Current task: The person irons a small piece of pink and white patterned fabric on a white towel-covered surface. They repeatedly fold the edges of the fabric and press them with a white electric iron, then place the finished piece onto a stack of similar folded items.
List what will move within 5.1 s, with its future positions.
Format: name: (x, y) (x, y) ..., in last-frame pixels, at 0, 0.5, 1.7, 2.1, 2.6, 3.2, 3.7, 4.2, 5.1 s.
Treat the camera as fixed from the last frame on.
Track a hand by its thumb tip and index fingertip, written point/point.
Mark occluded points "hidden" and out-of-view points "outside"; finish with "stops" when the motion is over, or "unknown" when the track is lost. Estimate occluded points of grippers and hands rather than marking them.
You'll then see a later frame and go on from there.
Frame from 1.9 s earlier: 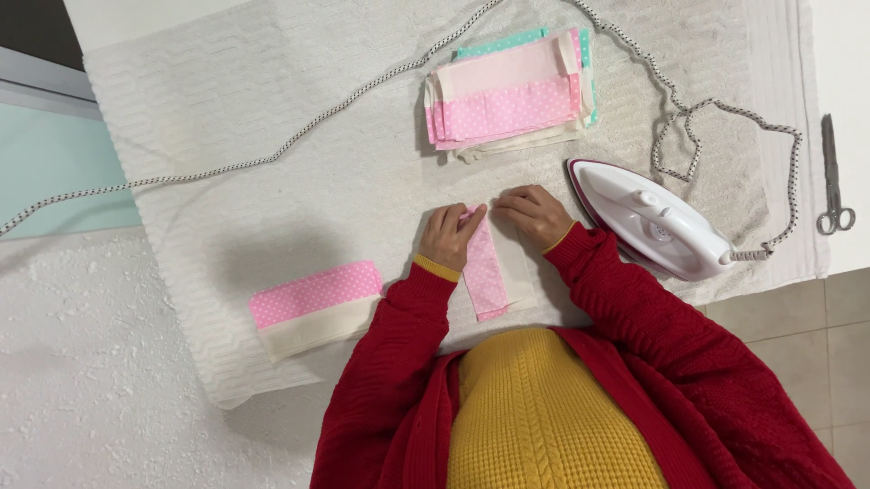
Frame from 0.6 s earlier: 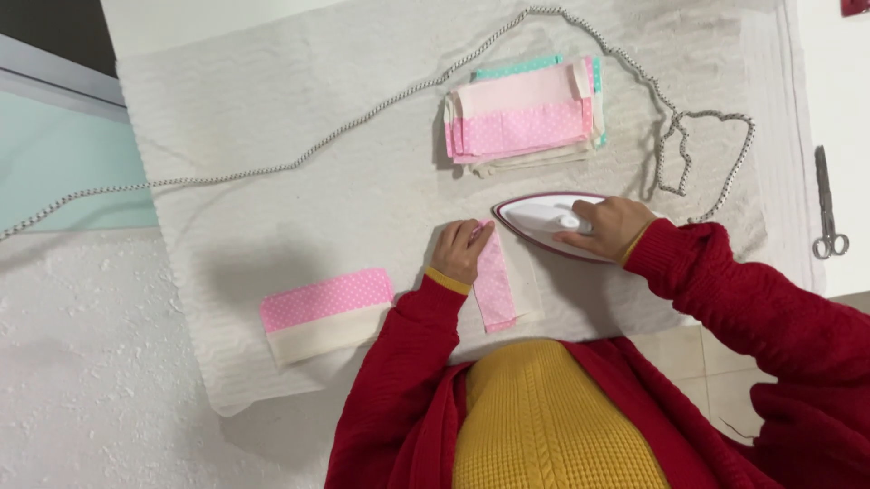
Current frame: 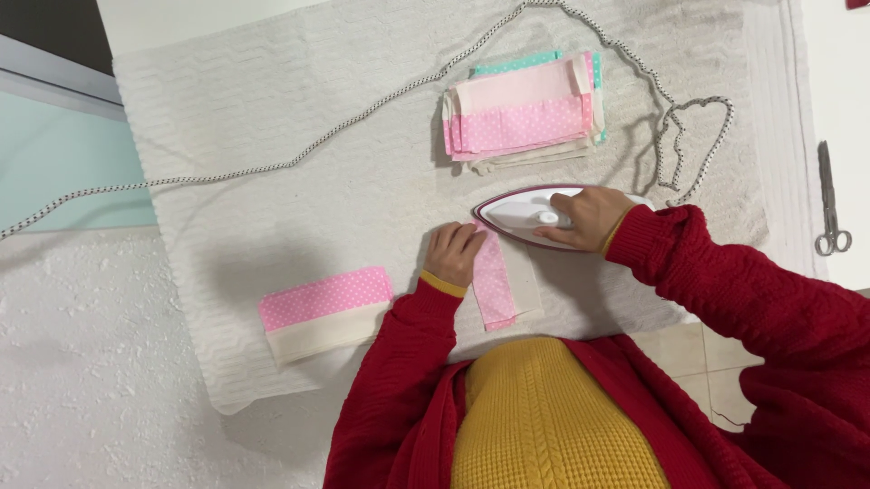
white electric iron: (555, 219) (549, 215) (535, 212) (527, 213) (530, 220) (533, 218) (536, 214) (534, 211) (585, 229)
pink and white fabric piece: (506, 277) (504, 279) (508, 278) (508, 278) (511, 280) (516, 282) (521, 289) stops
left hand: (472, 242)/(482, 231) (460, 236)/(463, 227) (440, 310)/(438, 307) (510, 357)/(521, 340) (516, 326)/(527, 311) (540, 332)/(540, 318) (507, 361)/(507, 356) (407, 430)/(401, 424) (483, 265)/(468, 230)
right hand: (539, 232)/(559, 210) (534, 233)/(554, 213) (515, 231)/(537, 208) (512, 227)/(540, 204) (514, 231)/(542, 206) (511, 231)/(545, 206) (512, 227)/(543, 200) (512, 226)/(541, 202) (564, 238)/(589, 216)

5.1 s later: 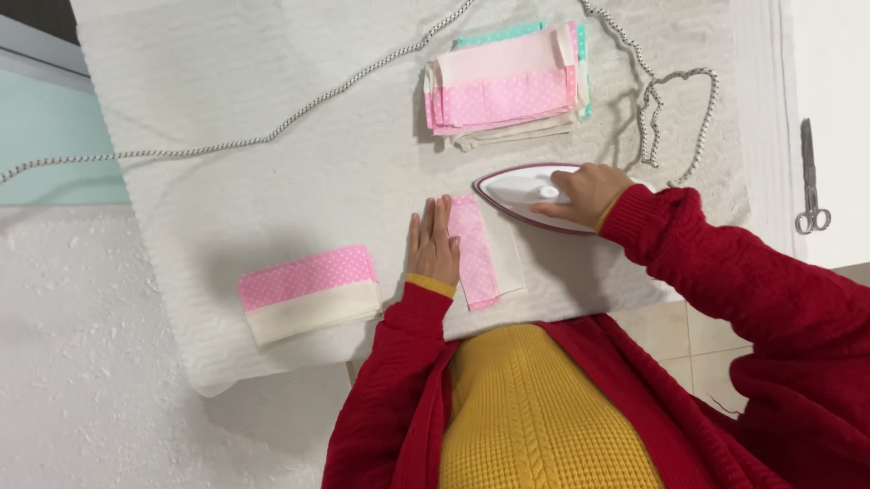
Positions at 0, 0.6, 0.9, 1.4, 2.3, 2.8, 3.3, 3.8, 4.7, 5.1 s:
white electric iron: (555, 197) (502, 196) (498, 196) (516, 196) (625, 224) stops
pink and white fabric piece: (488, 250) (488, 250) (488, 250) (488, 250) (490, 260) (484, 257) (485, 154) (513, 60) stops
pink and white fabric piece: (310, 295) (310, 295) (310, 295) (310, 295) (310, 295) (310, 295) (310, 295) (310, 295) (284, 293) (287, 300)
left hand: (454, 238)/(438, 201) (434, 240)/(416, 211) (423, 238)/(401, 214) (417, 226)/(416, 202) (465, 213)/(459, 209) (475, 213)/(470, 194) (453, 113)/(449, 106) (435, 211)/(427, 202) (358, 279)/(343, 274) (327, 288)/(318, 289)
right hand: (535, 209)/(562, 188) (483, 211)/(514, 190) (481, 211)/(511, 189) (495, 206)/(528, 186) (479, 212)/(472, 173) (483, 208)/(481, 189) (518, 189)/(522, 132) (580, 98)/(605, 39) (526, 244)/(533, 220) (471, 272)/(466, 241)

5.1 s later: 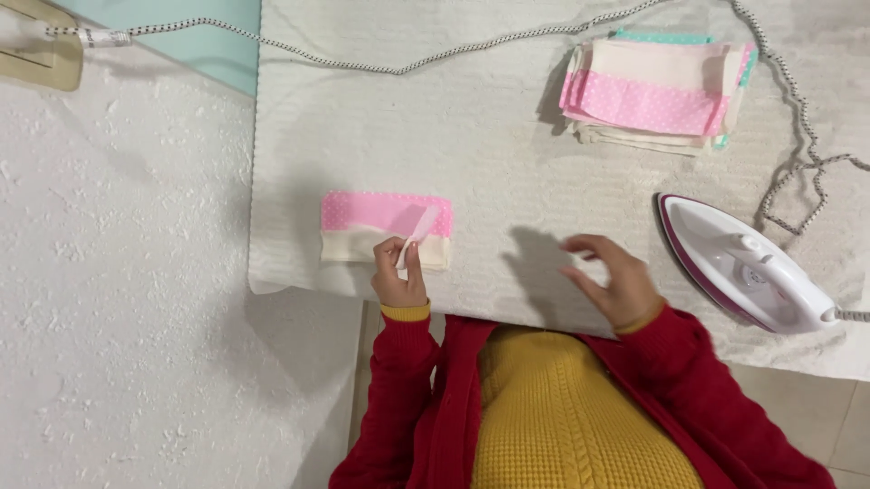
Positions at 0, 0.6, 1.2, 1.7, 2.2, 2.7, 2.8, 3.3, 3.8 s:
white electric iron: (745, 264) (745, 264) (766, 256) (640, 276) (629, 247) (620, 255) (628, 258) (655, 324) (771, 271)
pink and white fabric piece: (394, 234) (605, 274) (613, 239) (608, 222) (592, 250) (590, 251) (593, 248) (610, 238) (623, 243)
left hand: (413, 245)/(404, 244) (585, 210)/(581, 204) (576, 188)/(573, 182) (574, 185)/(570, 181) (572, 182)/(567, 169) (567, 183)/(559, 163) (565, 185)/(560, 163) (574, 191)/(565, 176) (573, 195)/(570, 188)
right hand: (562, 273)/(568, 242) (585, 296)/(585, 271) (737, 256)/(771, 251) (633, 277)/(650, 283) (623, 237)/(641, 242) (618, 250)/(637, 253) (618, 258)/(637, 262) (643, 336)/(658, 338) (745, 250)/(798, 222)

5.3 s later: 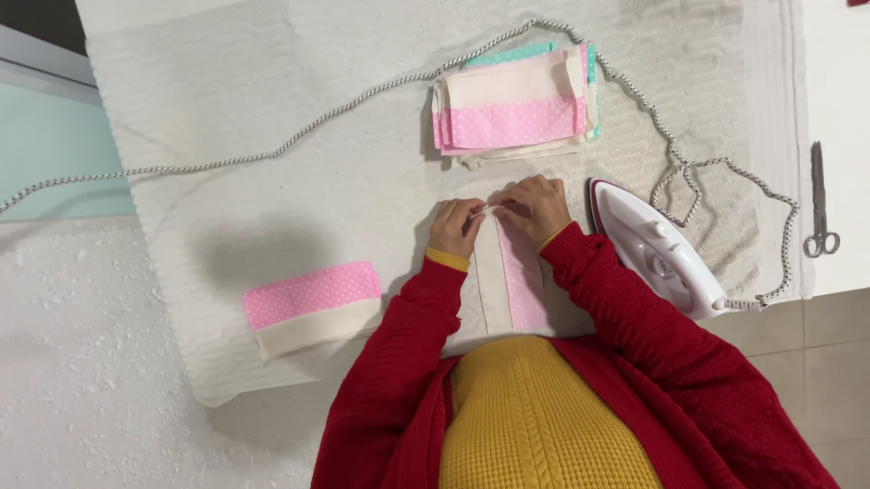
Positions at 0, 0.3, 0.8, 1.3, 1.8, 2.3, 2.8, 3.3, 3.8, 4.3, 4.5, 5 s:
white electric iron: (657, 249) (657, 249) (657, 249) (657, 249) (657, 249) (634, 241) (588, 232) (591, 225) (572, 220) (560, 210) (553, 208) (539, 208)
left hand: (484, 216)/(480, 204) (481, 219)/(483, 210) (474, 226)/(479, 216) (477, 239)/(487, 218) (483, 240)/(495, 214) (499, 243)/(502, 214) (498, 242)/(501, 213) (497, 245)/(497, 218) (487, 244)/(487, 223) (483, 246)/(486, 237) (479, 248)/(481, 237) (452, 247)/(449, 236)
right hand: (495, 217)/(497, 203) (503, 215)/(503, 209) (505, 217)/(505, 210) (507, 218)/(504, 211) (514, 220)/(512, 209) (611, 219)/(627, 197) (583, 250)/(607, 223) (584, 242)/(610, 221) (564, 238)/(587, 216) (550, 233)/(572, 208) (540, 231)/(566, 209) (524, 234)/(547, 210)

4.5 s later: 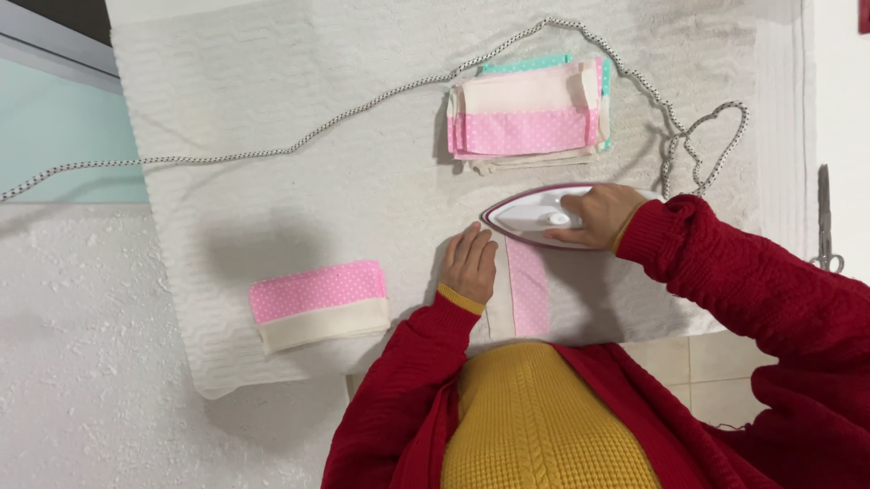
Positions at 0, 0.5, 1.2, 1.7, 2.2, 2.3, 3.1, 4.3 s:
white electric iron: (561, 216) (548, 215) (546, 215) (544, 215) (563, 218) (575, 221) (565, 222) (582, 227)
left hand: (488, 251)/(490, 241) (461, 250)/(459, 238) (463, 249)/(459, 236) (485, 254)/(462, 237) (484, 258)/(482, 227) (482, 257)/(487, 226) (484, 258)/(486, 229) (496, 217)/(496, 208)
right hand: (549, 237)/(574, 218) (533, 239)/(556, 217) (533, 240)/(555, 217) (531, 236)/(554, 214) (550, 237)/(573, 217) (561, 239)/(584, 220) (550, 236)/(575, 218) (567, 234)/(601, 224)

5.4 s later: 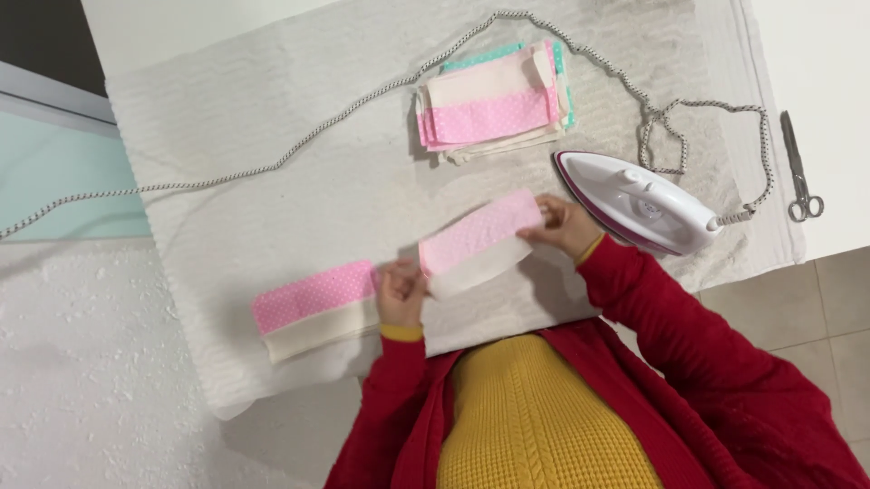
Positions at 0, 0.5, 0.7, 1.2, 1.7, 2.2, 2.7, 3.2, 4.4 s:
white electric iron: (636, 202) (636, 202) (636, 202) (636, 202) (636, 202) (636, 202) (636, 202) (636, 202) (548, 204)
pink and white fabric piece: (478, 244) (488, 258) (481, 263) (482, 260) (482, 253) (484, 255) (484, 256) (481, 259) (484, 264)
left hand: (424, 278)/(410, 263) (468, 312)/(457, 315) (451, 229)/(435, 206) (454, 208)/(449, 203) (452, 213)/(453, 205) (453, 225)/(453, 211) (465, 231)/(460, 205) (473, 239)/(461, 206) (480, 238)/(466, 209)
right hand: (523, 235)/(521, 216) (486, 214)/(475, 197) (472, 214)/(461, 205) (466, 209)/(468, 200) (471, 203)/(470, 198) (476, 203)/(467, 196) (487, 207)/(473, 197) (491, 206)/(481, 196) (532, 215)/(557, 193)

